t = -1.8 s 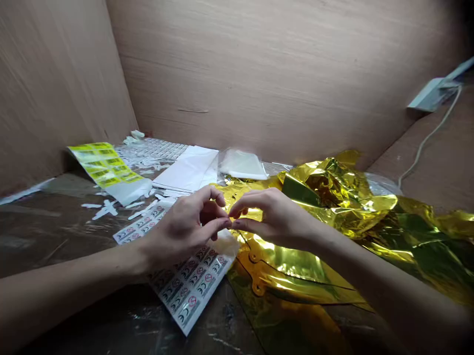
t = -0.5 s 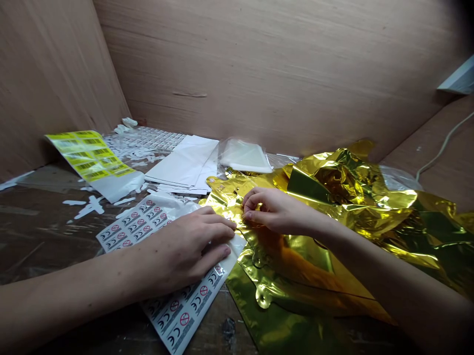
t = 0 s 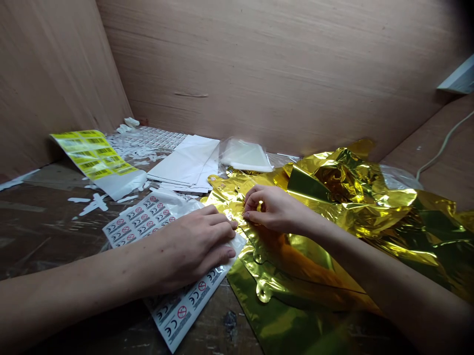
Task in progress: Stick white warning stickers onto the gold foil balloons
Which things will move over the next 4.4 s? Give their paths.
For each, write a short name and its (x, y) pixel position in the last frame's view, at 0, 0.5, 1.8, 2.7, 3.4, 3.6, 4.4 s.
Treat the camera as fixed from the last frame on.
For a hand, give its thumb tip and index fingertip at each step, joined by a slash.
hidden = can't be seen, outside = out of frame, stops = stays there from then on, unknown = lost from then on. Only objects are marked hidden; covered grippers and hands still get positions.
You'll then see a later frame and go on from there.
white warning sticker sheet: (174, 266) (161, 259) (165, 253) (162, 258) (163, 261) (167, 261) (206, 267)
gold foil balloon: (307, 247) (303, 243) (335, 251) (335, 235) (438, 232) outside outside
left hand: (238, 250)/(236, 252) (236, 251)/(232, 246) (228, 238)/(232, 232) (231, 250)/(234, 247) (229, 254)/(234, 251) (215, 234)/(234, 221) (219, 224)/(224, 194)
right hand: (247, 215)/(249, 218) (244, 206)/(250, 200) (286, 244)/(284, 251) (300, 238)/(287, 234) (374, 207)/(362, 201) (321, 198)/(308, 189) (241, 230)/(233, 204)

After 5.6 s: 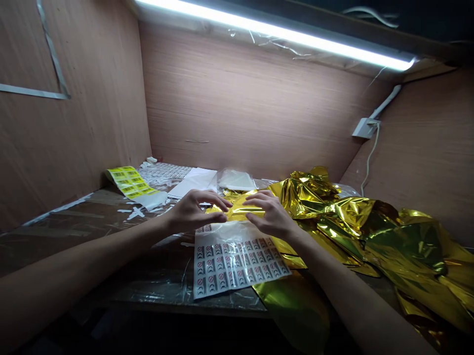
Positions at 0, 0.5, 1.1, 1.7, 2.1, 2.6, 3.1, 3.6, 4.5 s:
white warning sticker sheet: (236, 258) (235, 268) (234, 266) stops
left hand: (229, 220)/(229, 214) (227, 257)/(227, 240) (229, 219)/(236, 202) (231, 225)/(234, 196) (235, 235)/(234, 203) (235, 222)/(235, 219) (235, 220)/(227, 208) (233, 228)/(226, 218) (235, 224)/(229, 215)
right hand: (247, 214)/(242, 209) (232, 245)/(224, 249) (234, 231)/(234, 230) (234, 231)/(231, 234) (234, 223)/(231, 226) (235, 220)/(232, 220) (240, 220)/(237, 205) (234, 228)/(238, 214) (235, 226)/(237, 212)

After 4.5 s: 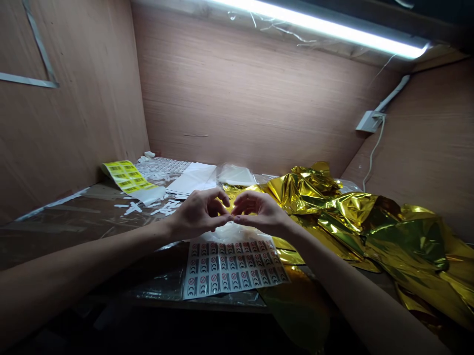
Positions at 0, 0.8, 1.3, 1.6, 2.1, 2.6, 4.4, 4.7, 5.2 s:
white warning sticker sheet: (232, 260) (235, 261) (234, 261) (235, 263) (232, 264) (231, 260) (208, 260) (220, 246) (245, 229)
gold foil balloon: (306, 227) (306, 227) (306, 227) (306, 227) (299, 221) (300, 216) (324, 199) (331, 212) (331, 212)
small warning sticker: (230, 216) (238, 207) (237, 211) (237, 213) hidden hidden hidden hidden hidden
left hand: (234, 220)/(227, 211) (230, 228)/(233, 226) (231, 236)/(235, 239) (231, 237)/(233, 237) (236, 242)/(229, 235) (227, 240)/(227, 229) (213, 231)/(227, 225) (219, 218)/(230, 205) (227, 207)/(226, 192)
right hand: (233, 222)/(236, 207) (238, 209)/(241, 202) (238, 213)/(239, 206) (238, 213)/(239, 208) (235, 210)/(235, 204) (246, 216)/(247, 217) (331, 209)/(329, 212) (270, 205)/(260, 188) (256, 207)/(250, 203)

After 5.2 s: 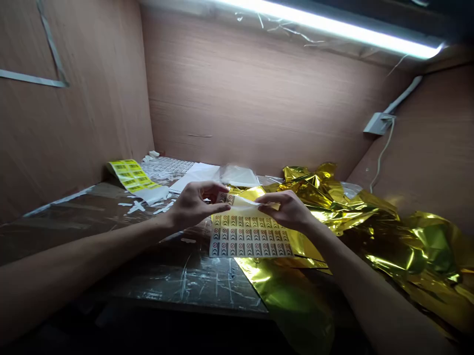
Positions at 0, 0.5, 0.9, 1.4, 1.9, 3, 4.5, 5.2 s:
white warning sticker sheet: (248, 231) (248, 243) (245, 251) (243, 251) (248, 256) (243, 262) (249, 257) (250, 258)
left hand: (231, 208)/(230, 192) (237, 216)/(236, 199) (236, 211)/(238, 202) (236, 209)/(237, 203) (234, 212)/(238, 209) (232, 215)/(235, 212) (232, 214)/(234, 215) (234, 215)/(235, 204)
right hand: (260, 209)/(254, 204) (239, 213)/(234, 205) (237, 211)/(237, 204) (239, 209)/(238, 207) (236, 213)/(234, 210) (235, 218)/(229, 218) (240, 217)/(237, 217) (244, 213)/(243, 220)

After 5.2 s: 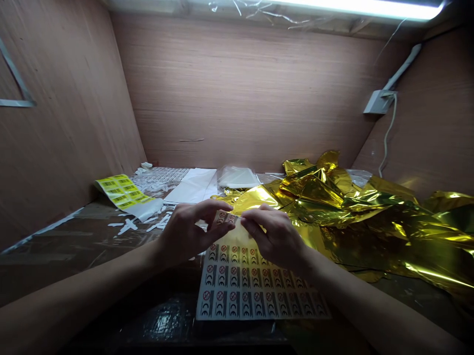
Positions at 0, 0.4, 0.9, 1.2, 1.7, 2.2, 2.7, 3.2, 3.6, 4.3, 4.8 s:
white warning sticker sheet: (256, 276) (259, 278) (244, 250) (249, 259) (249, 262) (249, 264) (249, 268) (247, 269) (247, 269) (238, 254) (246, 282)
left hand: (232, 226)/(231, 213) (235, 236)/(237, 217) (228, 218)/(227, 206) (233, 228)/(230, 213) (235, 228)/(237, 221) (233, 227)/(234, 226) (231, 226)/(234, 225) (230, 227)/(232, 224) (229, 229)/(234, 223) (217, 226)/(231, 220) (231, 216)/(231, 233)
right hand: (243, 221)/(243, 230) (246, 220)/(243, 223) (239, 222)/(236, 206) (245, 219)/(239, 217) (242, 222)/(240, 225) (240, 227)/(238, 226) (238, 228)/(237, 227) (237, 231)/(235, 224) (239, 228)/(234, 227) (248, 209)/(245, 210) (239, 224)/(236, 229)

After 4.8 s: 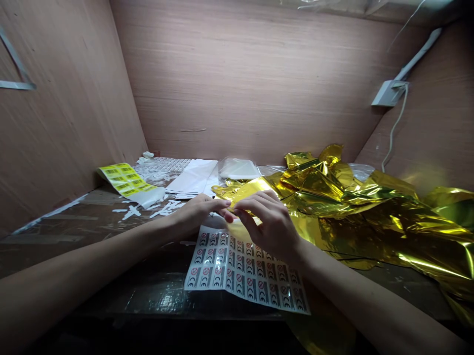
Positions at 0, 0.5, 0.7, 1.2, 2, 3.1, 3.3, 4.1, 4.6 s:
white warning sticker sheet: (244, 264) (241, 264) (242, 270) (238, 289) (212, 311) (227, 310) (227, 308) (230, 308) (219, 304)
gold foil balloon: (304, 227) (304, 227) (304, 227) (304, 227) (304, 227) (304, 227) (304, 227) (282, 223) (287, 228)
small warning sticker: hidden hidden (235, 216) (241, 218) (246, 202) (243, 211) (242, 211) hidden hidden
left hand: (231, 204)/(231, 220) (234, 210)/(230, 221) (236, 213)/(233, 224) (239, 225)/(238, 223) (226, 249)/(246, 222) (231, 245)/(241, 234) (232, 243)/(239, 237) (236, 243)/(240, 238) (225, 237)/(237, 237)
right hand: (239, 211)/(236, 216) (242, 207)/(236, 209) (236, 213)/(232, 214) (241, 213)/(239, 216) (246, 202)/(246, 205) (242, 209)/(242, 208) (242, 210)/(243, 209) (240, 207)/(242, 198) (253, 220)/(253, 217)

